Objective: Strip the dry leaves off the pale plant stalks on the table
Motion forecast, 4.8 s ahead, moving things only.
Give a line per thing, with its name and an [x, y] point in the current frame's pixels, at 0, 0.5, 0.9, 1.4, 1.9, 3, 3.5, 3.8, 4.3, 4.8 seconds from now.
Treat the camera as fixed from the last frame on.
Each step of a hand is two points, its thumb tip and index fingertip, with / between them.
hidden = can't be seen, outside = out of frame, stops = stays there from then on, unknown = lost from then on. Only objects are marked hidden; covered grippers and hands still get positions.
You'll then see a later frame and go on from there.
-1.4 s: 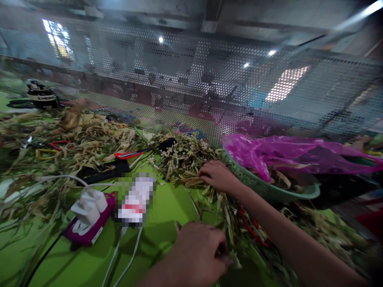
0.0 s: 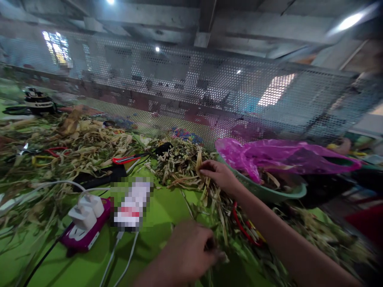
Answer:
yellowish-tan dry stalk piece: [200, 167] [215, 184] [222, 193] [238, 199] [205, 195] [214, 201] [213, 201] [212, 200] [215, 201] [216, 202]
pale stalk with curly dry leaves: [218, 257] [207, 268] stops
left hand: [223, 260]/[213, 252] [201, 197]/[199, 208] [218, 208]/[215, 208] [226, 196]/[226, 204] [211, 196]/[207, 198] [229, 215]/[228, 209] [228, 211]/[226, 209] [227, 210]/[223, 207] [230, 212]/[230, 206] [229, 216]/[227, 211]
right hand: [201, 171]/[199, 169] [210, 190]/[210, 186] [229, 192]/[228, 192] [249, 201]/[254, 200] [220, 220]/[214, 216] [223, 213]/[228, 215] [224, 216]/[227, 216] [226, 217]/[223, 216] [225, 213]/[225, 216] [228, 214]/[230, 213]

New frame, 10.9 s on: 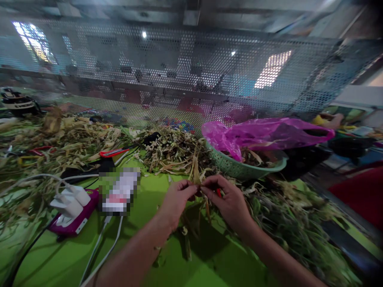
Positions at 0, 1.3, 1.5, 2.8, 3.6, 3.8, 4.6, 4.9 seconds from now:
yellowish-tan dry stalk piece: [196, 178] [201, 179] [201, 179] [205, 180] [197, 176] [195, 177] [198, 176] [195, 176]
left hand: [200, 187]/[199, 190] [201, 187]/[200, 196] [201, 187]/[202, 190] [205, 187]/[200, 185] [195, 181]/[192, 183] [193, 180]/[190, 182] [198, 182]/[194, 183] [196, 181]/[193, 182]
right hand: [205, 187]/[205, 187] [206, 186]/[205, 186] [206, 187]/[207, 189] [205, 185]/[207, 189] [242, 178]/[240, 176] [259, 197]/[255, 196] [219, 189]/[215, 186] [198, 187]/[191, 181]

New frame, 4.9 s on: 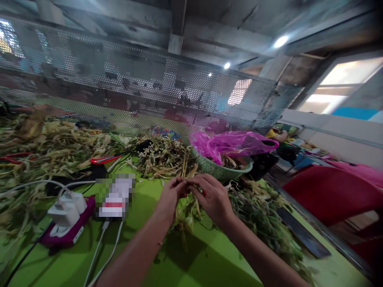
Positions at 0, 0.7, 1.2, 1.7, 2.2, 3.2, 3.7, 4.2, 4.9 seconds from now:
yellowish-tan dry stalk piece: [189, 177] [189, 177] [189, 176] [193, 178] [187, 175] [185, 174] stops
scissors with red and yellow handles: [213, 196] [213, 196] [213, 196] [213, 196] [213, 196] [219, 187] [223, 189] [227, 192] [233, 195]
left hand: [190, 181]/[187, 183] [188, 181]/[187, 182] [190, 180]/[188, 180] [194, 182]/[190, 182] [187, 179]/[185, 181] [184, 178]/[183, 180] stops
right hand: [192, 186]/[186, 181] [194, 185]/[191, 184] [193, 181]/[193, 182] [194, 181]/[196, 180] [211, 179]/[211, 179] [218, 188]/[213, 181] [222, 180]/[216, 180] unknown

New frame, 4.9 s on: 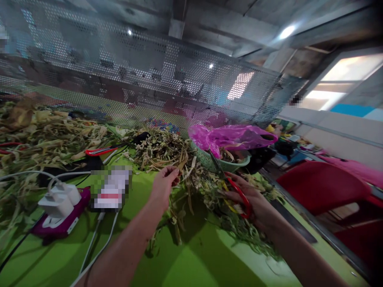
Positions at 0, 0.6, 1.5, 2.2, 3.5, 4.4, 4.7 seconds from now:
yellowish-tan dry stalk piece: [182, 166] [181, 165] [187, 169] [185, 173] [189, 175] hidden hidden
pale stalk with curly dry leaves: [175, 224] [175, 224] [175, 224] [175, 224] [175, 224] [185, 226] [188, 223]
scissors with red and yellow handles: [231, 188] [220, 194] [210, 195] [210, 183] hidden [245, 187] [245, 187]
left hand: [182, 170]/[179, 172] [181, 170]/[179, 171] [188, 171]/[183, 175] [184, 171]/[182, 173] [188, 175]/[187, 177] [174, 225]/[180, 219] [181, 223]/[182, 218]
right hand: [226, 194]/[224, 177] [218, 201]/[208, 184] [204, 198]/[197, 184] [218, 184]/[211, 175] [196, 174]/[197, 175] [215, 164]/[214, 165] [213, 165]/[213, 166]

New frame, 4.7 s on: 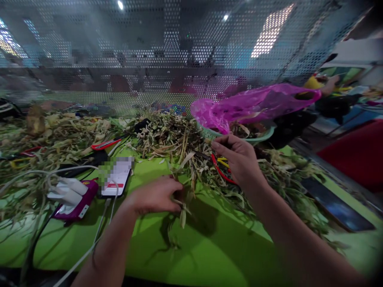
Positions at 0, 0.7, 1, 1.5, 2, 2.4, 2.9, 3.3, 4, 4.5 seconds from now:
pale stalk with curly dry leaves: [181, 210] [187, 178] [188, 178] [188, 178] [187, 179] [188, 179] [184, 176] [186, 175] [186, 177] [181, 175]
left hand: [179, 208]/[181, 203] [184, 174]/[189, 165] [187, 172]/[190, 164] [191, 167]/[191, 165] [187, 164]/[190, 164] [190, 168]/[193, 167] [184, 161]/[184, 161] [186, 162]/[185, 162] [188, 167]/[188, 169] [185, 163]/[186, 163]
right hand: [212, 144]/[214, 145] [190, 164]/[192, 167] [191, 163]/[194, 166] [193, 166]/[193, 168] [192, 166]/[191, 165] [193, 162]/[196, 160] [190, 162]/[191, 161] [191, 164]/[190, 166] [189, 163]/[191, 163] [189, 160]/[192, 160]

